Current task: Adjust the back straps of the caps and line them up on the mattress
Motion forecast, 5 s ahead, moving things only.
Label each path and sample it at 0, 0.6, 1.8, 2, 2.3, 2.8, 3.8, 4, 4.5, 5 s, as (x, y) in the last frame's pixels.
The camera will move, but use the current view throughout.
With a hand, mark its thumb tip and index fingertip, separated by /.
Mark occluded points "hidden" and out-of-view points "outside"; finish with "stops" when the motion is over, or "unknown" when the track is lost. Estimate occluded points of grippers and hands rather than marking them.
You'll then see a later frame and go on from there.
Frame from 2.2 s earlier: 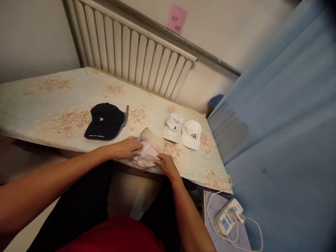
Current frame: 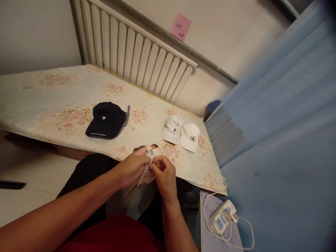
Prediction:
beige baseball cap: (146, 172) (142, 178) (141, 181) (142, 181) (141, 184) (140, 190) stops
left hand: (156, 161)/(160, 147) (152, 165)/(156, 153) (152, 169)/(155, 165) (147, 168)/(151, 169) (144, 169)/(148, 172) (146, 174)/(151, 179) (144, 176)/(143, 178) (145, 176)/(146, 178) (146, 176)/(149, 178) (146, 175)/(150, 177)
right hand: (151, 165)/(152, 163) (147, 167)/(151, 159) (150, 169)/(153, 165) (150, 170)/(153, 165) (148, 171)/(151, 167) (150, 172)/(152, 168) (146, 179)/(147, 180) (148, 176)/(150, 177) (149, 174)/(149, 176) (149, 172)/(149, 175)

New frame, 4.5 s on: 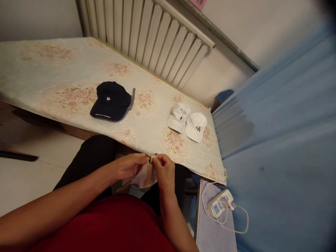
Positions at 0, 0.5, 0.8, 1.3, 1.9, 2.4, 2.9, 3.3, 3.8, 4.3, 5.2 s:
left hand: (151, 160)/(154, 163) (151, 160)/(154, 162) (150, 160)/(151, 162) (149, 159)/(149, 161) (149, 159)/(151, 160) (149, 159)/(151, 161) (150, 158)/(147, 160) (149, 160)/(147, 160) (150, 161)/(151, 162) (150, 161)/(150, 163) (148, 169)/(144, 165)
right hand: (154, 159)/(153, 161) (154, 157)/(153, 160) (152, 158)/(152, 161) (151, 161)/(152, 164) (153, 161)/(154, 163) (154, 161)/(154, 164) (154, 163)/(152, 164) (152, 165)/(153, 161) (149, 167)/(153, 161) (149, 166)/(155, 165) (149, 170)/(154, 167)

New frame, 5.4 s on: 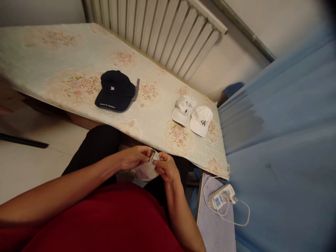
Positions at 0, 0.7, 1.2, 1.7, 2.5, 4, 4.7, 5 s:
beige baseball cap: (146, 169) (146, 169) (148, 169) (148, 168) (151, 167) (153, 166) (159, 164) (158, 165)
left hand: (150, 162)/(146, 157) (148, 160)/(148, 155) (153, 159)/(151, 159) (155, 159)/(152, 159) (160, 152)/(160, 154) (163, 154)/(160, 153) (167, 152)/(165, 152) (163, 153)/(163, 152)
right hand: (153, 161)/(156, 159) (154, 162)/(157, 160) (156, 157)/(158, 157) (157, 154)/(158, 155) (163, 154)/(162, 153) (165, 157)/(165, 163) (171, 157)/(171, 162) (172, 159)/(169, 161)

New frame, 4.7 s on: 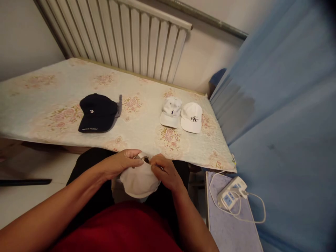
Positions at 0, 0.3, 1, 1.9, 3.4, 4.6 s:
beige baseball cap: (139, 178) (139, 179) (131, 182) (131, 181) (134, 177) (135, 157)
left hand: (146, 163)/(146, 163) (141, 165)/(144, 164) (139, 167)/(141, 164) (135, 169)/(133, 172) (123, 181)/(133, 179) (123, 139)/(131, 138)
right hand: (153, 167)/(153, 173) (156, 168)/(153, 171) (141, 163)/(139, 156) (140, 161)/(143, 154) (156, 146)/(158, 142) (155, 162)/(155, 156)

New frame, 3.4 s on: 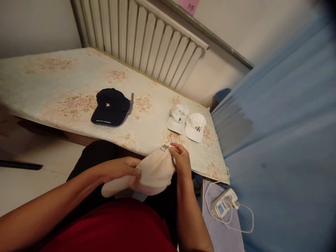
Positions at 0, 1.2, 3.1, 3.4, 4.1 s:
beige baseball cap: (149, 174) (152, 155) (162, 109) (159, 114) (159, 114)
left hand: (143, 175)/(150, 175) (143, 137)/(149, 137) unknown
right hand: (170, 148)/(171, 144) (170, 163)/(168, 157) (163, 115)/(166, 111) (160, 120)/(164, 117) (162, 119)/(162, 117)

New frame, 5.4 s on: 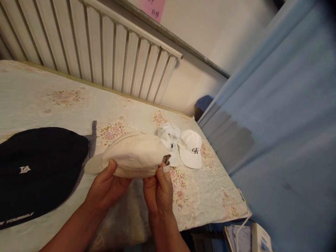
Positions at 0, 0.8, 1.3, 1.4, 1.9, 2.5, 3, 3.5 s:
beige baseball cap: (134, 155) (133, 160) (133, 160) (134, 161) (131, 165) (124, 161) (121, 159) (124, 161)
left hand: (117, 158)/(125, 144) (116, 158)/(126, 152) (106, 165)/(129, 155) (113, 182)/(136, 159) (135, 190)/(140, 172) unknown
right hand: (159, 164)/(158, 156) (168, 160)/(167, 161) (164, 162)/(162, 163) (164, 162)/(162, 161) (157, 162)/(154, 161) (155, 166)/(154, 162) (153, 166)/(155, 158) (161, 160)/(157, 155)

